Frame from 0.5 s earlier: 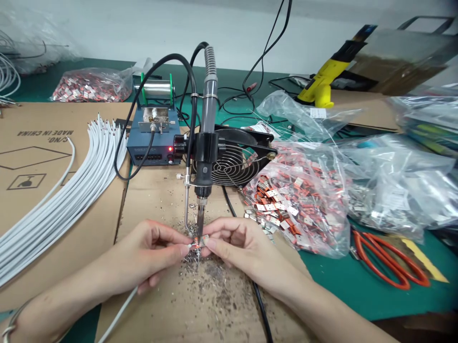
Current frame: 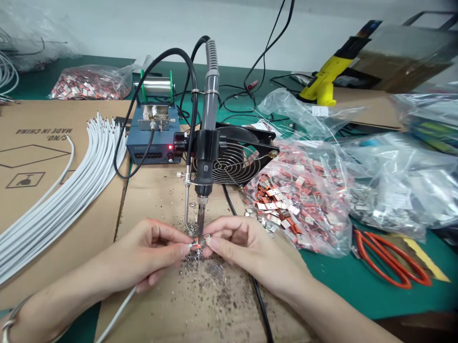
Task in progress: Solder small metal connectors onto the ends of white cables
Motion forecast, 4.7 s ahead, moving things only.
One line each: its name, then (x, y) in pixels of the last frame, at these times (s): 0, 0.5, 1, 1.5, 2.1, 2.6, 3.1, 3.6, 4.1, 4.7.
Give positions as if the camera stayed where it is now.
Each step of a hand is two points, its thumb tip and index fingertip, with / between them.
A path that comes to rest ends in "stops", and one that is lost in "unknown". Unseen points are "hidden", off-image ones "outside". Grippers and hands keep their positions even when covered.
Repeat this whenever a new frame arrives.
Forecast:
white cable: (128, 298) (127, 302) (128, 299) (129, 299) (131, 297) (129, 298) (129, 300) (130, 303) (133, 299) (136, 305)
left hand: (197, 246)/(194, 254) (200, 247)/(198, 252) (196, 247)/(191, 250) (197, 246)/(190, 249) (201, 248)/(195, 256) (198, 246)/(192, 257) (201, 250)/(193, 261) (197, 249)/(193, 260) (195, 247)/(189, 258) (206, 252)/(194, 264)
right hand: (203, 242)/(199, 236) (203, 243)/(202, 240) (200, 262)/(200, 240) (196, 253)/(199, 240) (203, 244)/(201, 239) (201, 243)/(199, 237) (204, 246)/(202, 242) (202, 245)/(200, 242) (193, 250)/(196, 242) (206, 249)/(203, 244)

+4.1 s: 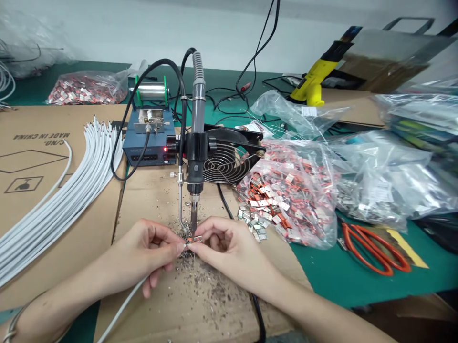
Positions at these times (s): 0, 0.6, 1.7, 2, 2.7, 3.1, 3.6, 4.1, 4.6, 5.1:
white cable: (132, 294) (134, 298) (131, 310) (130, 310) (124, 306) (122, 306) (122, 304) (118, 311) (118, 309) (120, 307)
small metal and orange connector: (196, 239) (203, 241) (205, 254) (202, 254) (198, 243) (195, 241) stops
left hand: (189, 243)/(185, 254) (200, 246)/(189, 260) (198, 260)/(186, 271) (198, 258)/(184, 270) (191, 251)/(181, 261) (189, 246)/(178, 259) (188, 242)/(176, 259) (196, 244)/(183, 258) (190, 241)/(179, 258) (189, 242)/(180, 258)
right hand: (188, 246)/(192, 239) (199, 244)/(197, 241) (197, 255)/(194, 258) (208, 249)/(201, 251) (196, 245)/(193, 241) (194, 241)/(193, 238) stops

